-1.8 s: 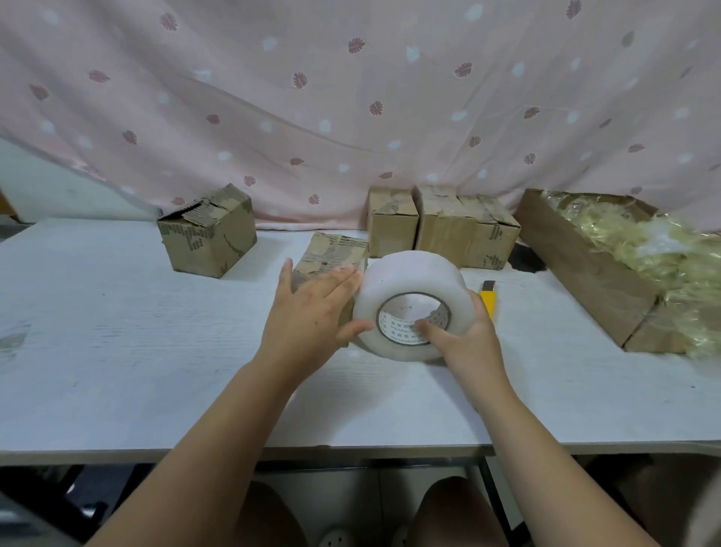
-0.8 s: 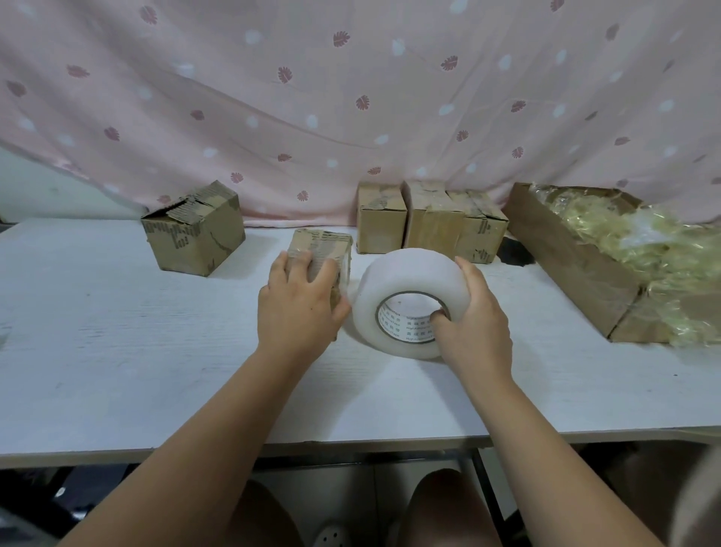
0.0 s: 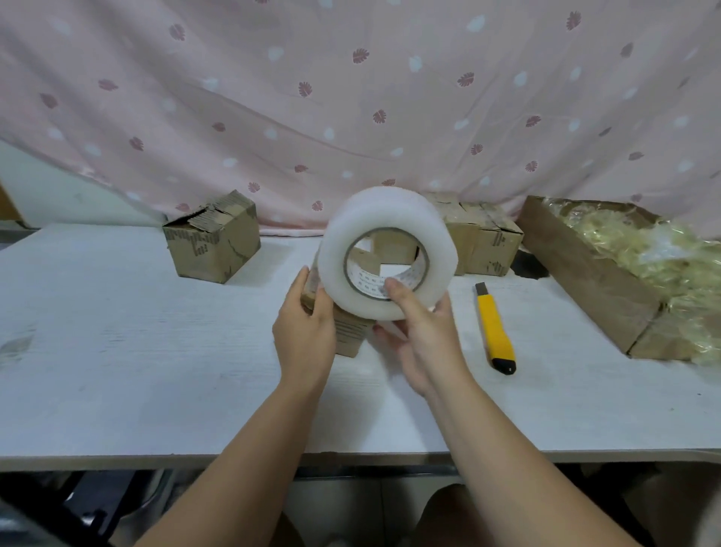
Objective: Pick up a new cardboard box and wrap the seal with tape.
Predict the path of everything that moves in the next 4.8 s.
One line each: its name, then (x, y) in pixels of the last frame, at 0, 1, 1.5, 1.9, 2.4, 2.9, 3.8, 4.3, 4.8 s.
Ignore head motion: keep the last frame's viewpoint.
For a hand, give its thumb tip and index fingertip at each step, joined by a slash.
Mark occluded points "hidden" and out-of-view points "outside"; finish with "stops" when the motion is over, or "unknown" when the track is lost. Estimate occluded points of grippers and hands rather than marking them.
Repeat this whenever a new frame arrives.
small cardboard box: (341, 310) (333, 313) (336, 306) (335, 305) (338, 306) (335, 305) (315, 289) (318, 294) (366, 296)
roll of clear packing tape: (386, 254) (377, 248) (419, 256) (433, 292) (444, 272) (445, 289) (420, 291) (429, 282) (459, 269)
yellow utility knife: (495, 328) (495, 328) (495, 328) (495, 328) (495, 328) (525, 341) (526, 328) stops
left hand: (322, 280)/(312, 259) (333, 311)/(327, 280) (330, 312)/(330, 286) (337, 319)/(330, 285) (315, 303)/(333, 290) (311, 301)/(329, 289) (387, 316)/(350, 276) (373, 301)/(354, 276) (397, 297)/(378, 269)
right hand: (382, 280)/(403, 268) (384, 270)/(384, 268) (429, 270)/(434, 256) (442, 292)/(470, 283) (464, 268)/(476, 257) (463, 281)/(478, 271) (433, 293)/(461, 262) (450, 285)/(463, 270) (474, 269)/(487, 260)

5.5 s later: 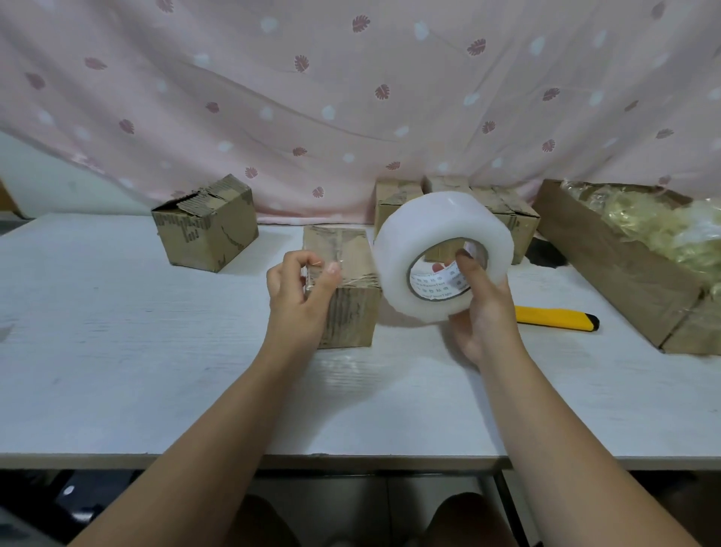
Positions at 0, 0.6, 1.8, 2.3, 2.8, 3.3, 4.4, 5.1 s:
small cardboard box: (341, 285) (336, 288) (330, 275) (339, 269) (354, 291) (353, 306) (361, 317) (365, 306)
roll of clear packing tape: (443, 257) (437, 251) (436, 269) (438, 250) (425, 226) (399, 220) (411, 229) (453, 231)
left hand: (336, 264)/(334, 266) (318, 269)/(325, 268) (400, 308)/(358, 270) (381, 280)/(367, 236) (367, 276)/(349, 231) (348, 288)/(332, 261) (365, 303)/(346, 268) (370, 312)/(352, 276)
right hand: (449, 255)/(457, 244) (420, 279)/(422, 262) (448, 275)/(476, 255) (426, 273)/(461, 244) (418, 264)/(444, 236) (410, 255)/(400, 251) (427, 258)/(422, 243) (475, 252)/(468, 248)

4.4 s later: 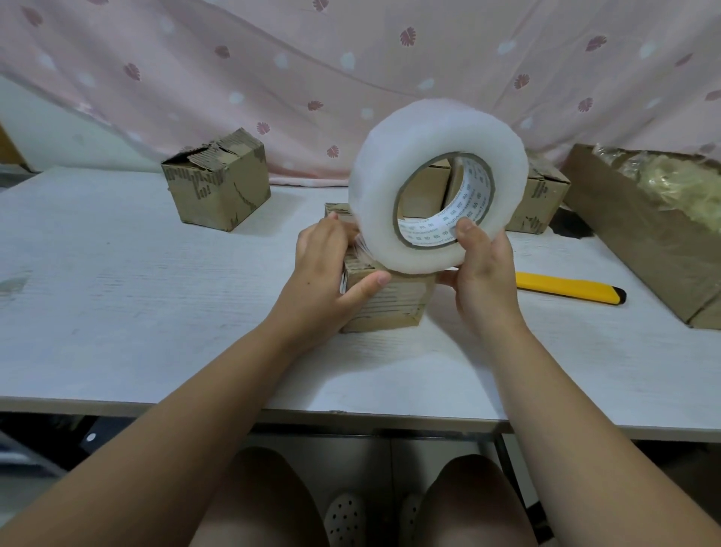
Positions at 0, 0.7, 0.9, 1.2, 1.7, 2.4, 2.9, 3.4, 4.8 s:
small cardboard box: (381, 280) (385, 269) (386, 269) (384, 269) (381, 267) (375, 264) (375, 263) (374, 262) (371, 255)
roll of clear packing tape: (438, 187) (484, 191) (493, 196) (493, 194) (480, 189) (441, 157) (439, 162) (457, 177) (463, 180)
left hand: (387, 265)/(365, 229) (391, 274)/(371, 238) (396, 273)/(373, 237) (387, 275)/(368, 240) (386, 271)/(366, 242) (387, 269)/(368, 236) (383, 271)/(363, 234) (385, 274)/(365, 235) (387, 265)/(352, 192)
right hand: (456, 219)/(448, 204) (507, 214)/(498, 210) (515, 219)/(510, 206) (517, 201)/(516, 188) (460, 221)/(463, 215) (438, 191)/(428, 194) (443, 199)/(430, 200) (460, 225)/(425, 219) (469, 228)/(445, 215)

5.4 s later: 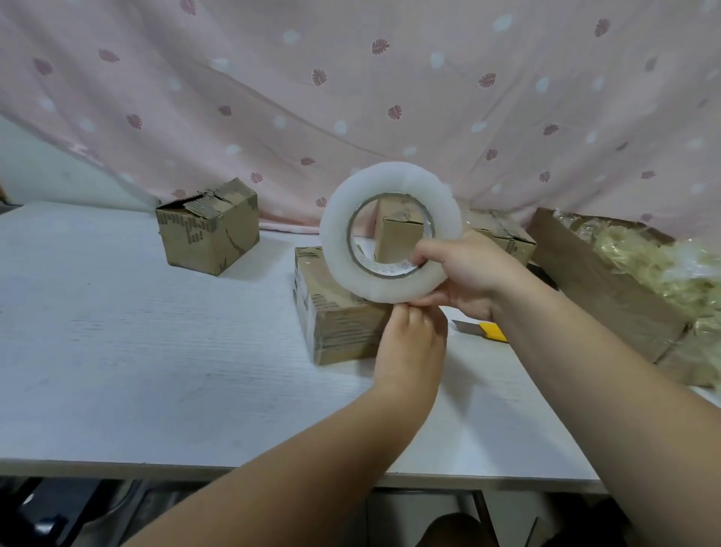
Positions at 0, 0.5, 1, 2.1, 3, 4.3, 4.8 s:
small cardboard box: (344, 307) (346, 307) (372, 311) (398, 310) (410, 314) (407, 320) (378, 311)
roll of clear packing tape: (391, 232) (398, 229) (400, 229) (399, 228) (405, 230) (425, 221) (483, 282)
left hand: (423, 332)/(433, 288) (407, 334)/(414, 347) (411, 318)/(422, 342) (399, 322)/(409, 326) (409, 318)/(405, 307) (398, 306)/(372, 284) (395, 306)/(363, 292)
right hand: (406, 261)/(404, 242) (409, 255)/(408, 241) (408, 235)/(424, 223) (405, 202)/(433, 226) (412, 206)/(441, 232) (440, 214)/(471, 210) (504, 304)/(519, 290)

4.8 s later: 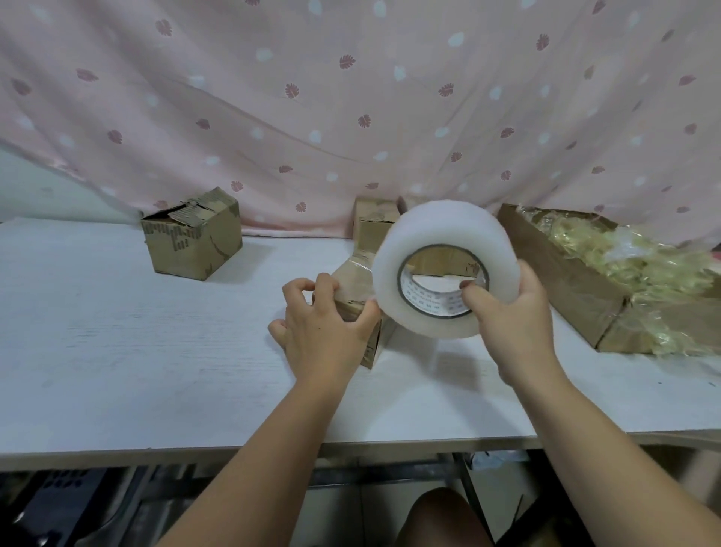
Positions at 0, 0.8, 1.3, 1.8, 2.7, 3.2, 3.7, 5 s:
small cardboard box: (356, 302) (338, 291) (338, 291) (338, 288) (308, 290) (315, 295) (315, 284) (280, 277)
roll of clear packing tape: (445, 270) (434, 297) (460, 313) (445, 314) (398, 308) (406, 304) (406, 305) (406, 312)
left hand: (370, 296)/(342, 286) (377, 336)/(363, 287) (363, 320)/(351, 292) (362, 294)/(346, 270) (287, 281)/(314, 266) (348, 314)/(312, 259) (378, 328)/(348, 262) (307, 294)/(316, 274)
right hand: (463, 287)/(475, 275) (430, 322)/(438, 301) (472, 329)/(476, 319) (444, 328)/(467, 308) (419, 311)/(420, 274) (427, 308)/(431, 273) (411, 310)/(441, 272) (504, 282)/(499, 263)

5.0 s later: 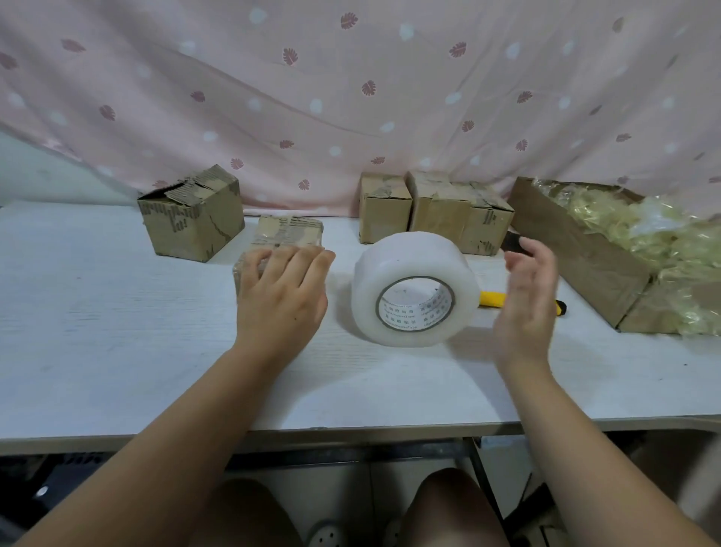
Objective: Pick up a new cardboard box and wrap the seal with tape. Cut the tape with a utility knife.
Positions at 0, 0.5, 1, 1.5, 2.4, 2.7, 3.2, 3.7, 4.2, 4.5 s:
small cardboard box: (282, 257) (280, 259) (278, 258) (271, 262) (266, 265) stops
yellow utility knife: (498, 300) (490, 286) (440, 216) (389, 141) (374, 193) (370, 192) (371, 189) (370, 193) (360, 186) (358, 181)
left hand: (310, 275)/(319, 254) (312, 279)/(317, 252) (311, 283)/(308, 251) (331, 285)/(306, 242) (346, 281)/(286, 212) (346, 283)/(289, 217) (347, 279)/(286, 215) (344, 279)/(289, 214) stops
right hand: (521, 259)/(516, 238) (489, 286)/(481, 284) (423, 172)/(399, 167) (331, 140)/(332, 175) (336, 221)/(347, 229) (337, 216)/(342, 231) (339, 211)/(353, 221) (329, 217)/(343, 222) (325, 215)/(342, 223) (332, 212)/(340, 223)

